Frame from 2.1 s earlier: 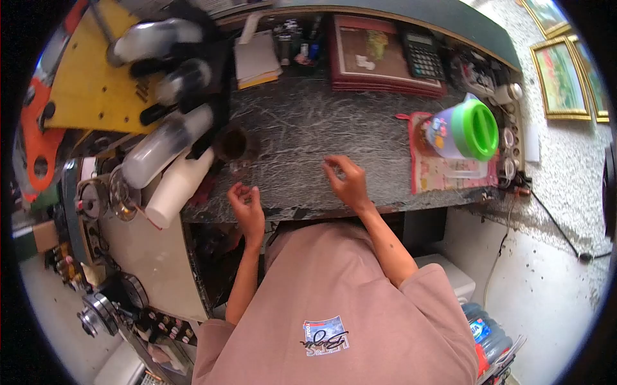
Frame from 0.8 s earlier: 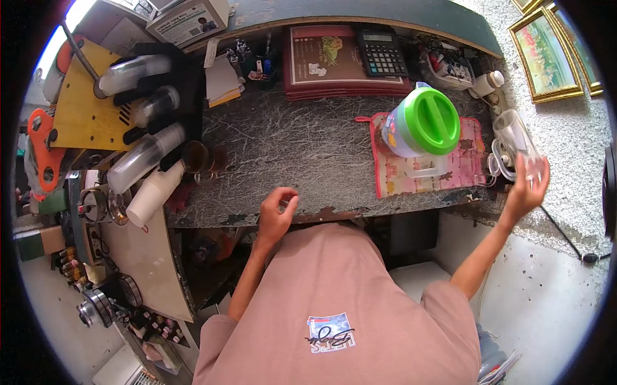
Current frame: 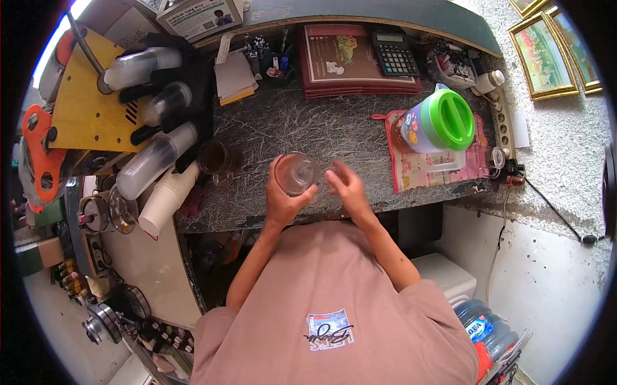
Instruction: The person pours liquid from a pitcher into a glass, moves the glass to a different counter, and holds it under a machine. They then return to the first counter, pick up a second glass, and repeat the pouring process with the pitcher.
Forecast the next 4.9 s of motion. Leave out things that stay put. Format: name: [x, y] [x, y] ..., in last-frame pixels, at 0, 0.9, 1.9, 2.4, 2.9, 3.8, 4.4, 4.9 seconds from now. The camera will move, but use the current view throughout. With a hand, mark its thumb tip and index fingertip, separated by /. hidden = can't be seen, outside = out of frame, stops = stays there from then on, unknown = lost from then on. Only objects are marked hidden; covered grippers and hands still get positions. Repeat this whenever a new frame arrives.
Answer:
plastic pitcher with green lid: [437, 122] [430, 118] [347, 146] [336, 144] [334, 142] [334, 142] [331, 140] [327, 142]
clear glass mug: [296, 173] [294, 155] stops
left hand: [313, 188]/[290, 155] [308, 170]/[276, 144] [301, 180]/[301, 185] stops
right hand: [331, 171]/[333, 162] [464, 134]/[455, 134] [358, 150]/[379, 154] [342, 151]/[362, 147] [340, 151]/[361, 142] [340, 152]/[364, 143] [335, 151]/[361, 137] [333, 155]/[358, 143]

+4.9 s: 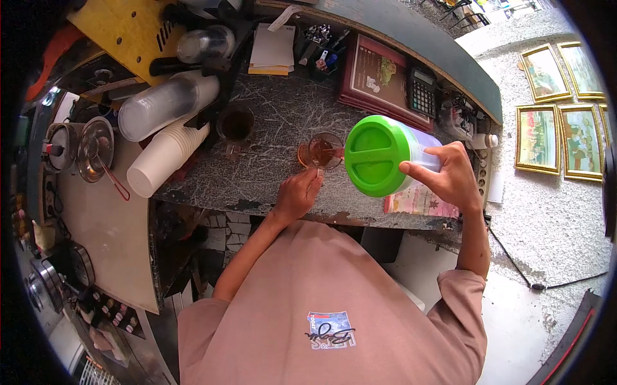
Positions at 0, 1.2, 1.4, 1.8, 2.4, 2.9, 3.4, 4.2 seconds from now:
plastic pitcher with green lid: [387, 156] [385, 156] [384, 155] [381, 158] [431, 170] [447, 167] stops
clear glass mug: [321, 152] [320, 151] [320, 151] [319, 151] [323, 152] [322, 151] [322, 155] [295, 177]
left hand: [320, 178]/[316, 180] [321, 178]/[316, 178] [321, 179]/[318, 177] [321, 179]/[318, 178] [321, 178]/[319, 177] [320, 179]/[321, 184] [317, 175]/[318, 182] [290, 201]/[289, 205]
right hand: [402, 171]/[413, 166] [401, 169]/[413, 167] [400, 169]/[411, 165] [401, 172]/[408, 171] [464, 195]/[454, 202] [464, 192]/[456, 191] [404, 178]/[418, 176] [285, 189]/[294, 162]

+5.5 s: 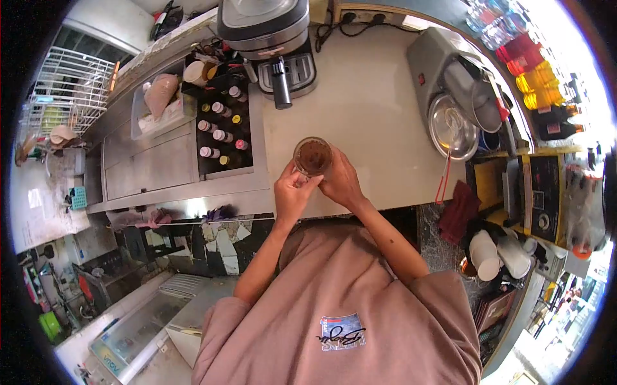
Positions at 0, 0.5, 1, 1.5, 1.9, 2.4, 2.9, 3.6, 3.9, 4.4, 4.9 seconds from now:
clear glass mug: [312, 157] [282, 127] [280, 118] stops
left hand: [319, 177]/[311, 171] [287, 144]/[282, 138] [282, 136]/[272, 142] [278, 135]/[272, 134] [283, 136]/[269, 127] [284, 136]/[268, 124] [284, 138]/[264, 125] [322, 187]/[318, 181] [383, 216]/[382, 212] [442, 283]/[445, 274] [471, 287]/[467, 281]
right hand: [315, 174]/[324, 144] [288, 144]/[290, 112] [284, 139]/[291, 107] [285, 137]/[292, 109] [286, 139]/[292, 112] [287, 140]/[293, 111] [288, 140]/[295, 111] [367, 194]/[371, 179] [406, 241]/[408, 234] [451, 289]/[450, 287] [467, 276]/[481, 266]

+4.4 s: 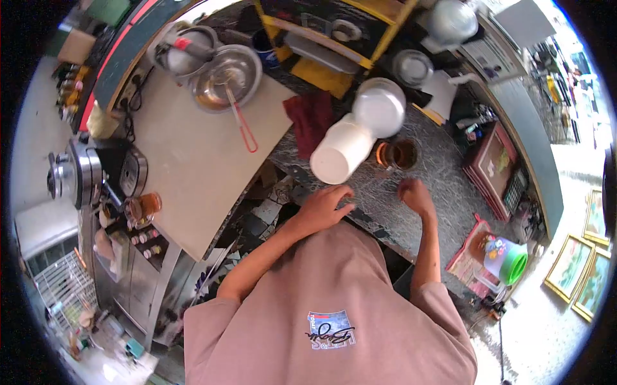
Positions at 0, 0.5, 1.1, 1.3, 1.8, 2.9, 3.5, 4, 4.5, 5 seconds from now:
glass mug of tea: [397, 154] [396, 156] [329, 200] [293, 202] [196, 216] [173, 227] [171, 228] [168, 229] [178, 225] [175, 228]
left hand: [352, 207]/[350, 194] [398, 181]/[390, 177] [322, 228]/[311, 205] [285, 231]/[270, 212] [187, 240]/[184, 252] [170, 246]/[167, 259] [172, 246]/[168, 257] [164, 253]/[162, 251] [146, 218]/[138, 212] [146, 219]/[141, 211]
right hand: [402, 192]/[400, 190] [387, 172]/[399, 146] [317, 216]/[322, 184] [277, 223]/[276, 190] [192, 233]/[177, 213] [175, 240]/[157, 222] [175, 240]/[159, 222] [172, 240]/[161, 225] [186, 232]/[165, 216] [183, 232]/[164, 217]

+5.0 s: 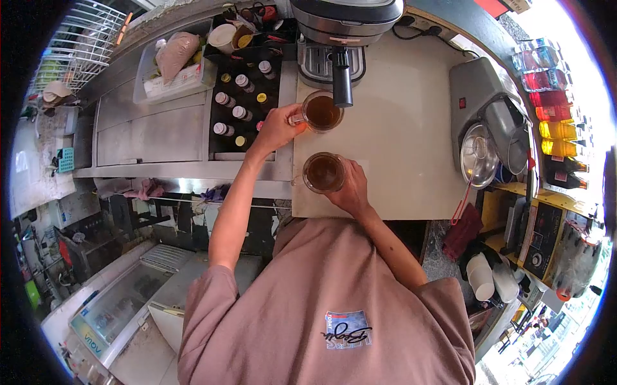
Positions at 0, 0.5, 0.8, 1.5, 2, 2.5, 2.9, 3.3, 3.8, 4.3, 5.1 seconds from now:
clear glass mug: hidden hidden hidden hidden outside outside outside [403, 367] [454, 325] [461, 325] [463, 324]
left hand: [306, 126]/[308, 109] [287, 179]/[280, 179] [327, 224]/[312, 224] [427, 275]/[425, 273] [437, 313]/[438, 310] [438, 311]/[439, 308] [436, 310]/[436, 307] [422, 333]/[428, 327] [434, 327]/[458, 313] [445, 321]/[464, 307] [446, 322]/[446, 317]
right hand: [324, 184]/[334, 156] [324, 187]/[335, 157] [349, 195]/[363, 172] [434, 292]/[437, 290] [399, 370]/[399, 370] [404, 375]/[401, 373] outside/[395, 384] [396, 375]/[398, 367] [444, 324]/[449, 312] [425, 363]/[422, 362] outside/[428, 382]

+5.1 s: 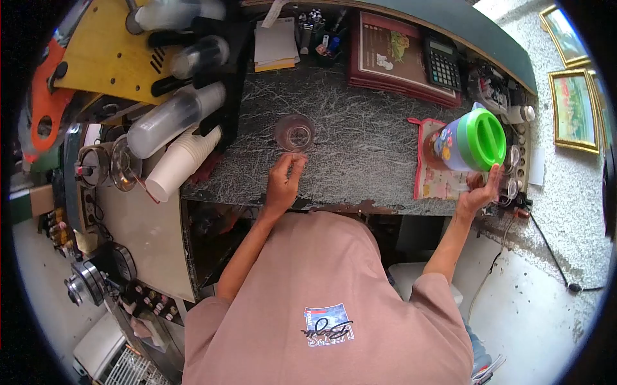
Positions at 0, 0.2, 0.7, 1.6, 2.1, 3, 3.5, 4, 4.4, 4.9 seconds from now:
plastic pitcher with green lid: [469, 142] [446, 140] [376, 137] [349, 132] stops
right hand: [497, 166]/[490, 160] [486, 159]/[472, 169] [403, 138]/[405, 156] [348, 132]/[374, 144] [345, 128]/[373, 140] [350, 132]/[385, 141] [349, 132]/[381, 144] stops

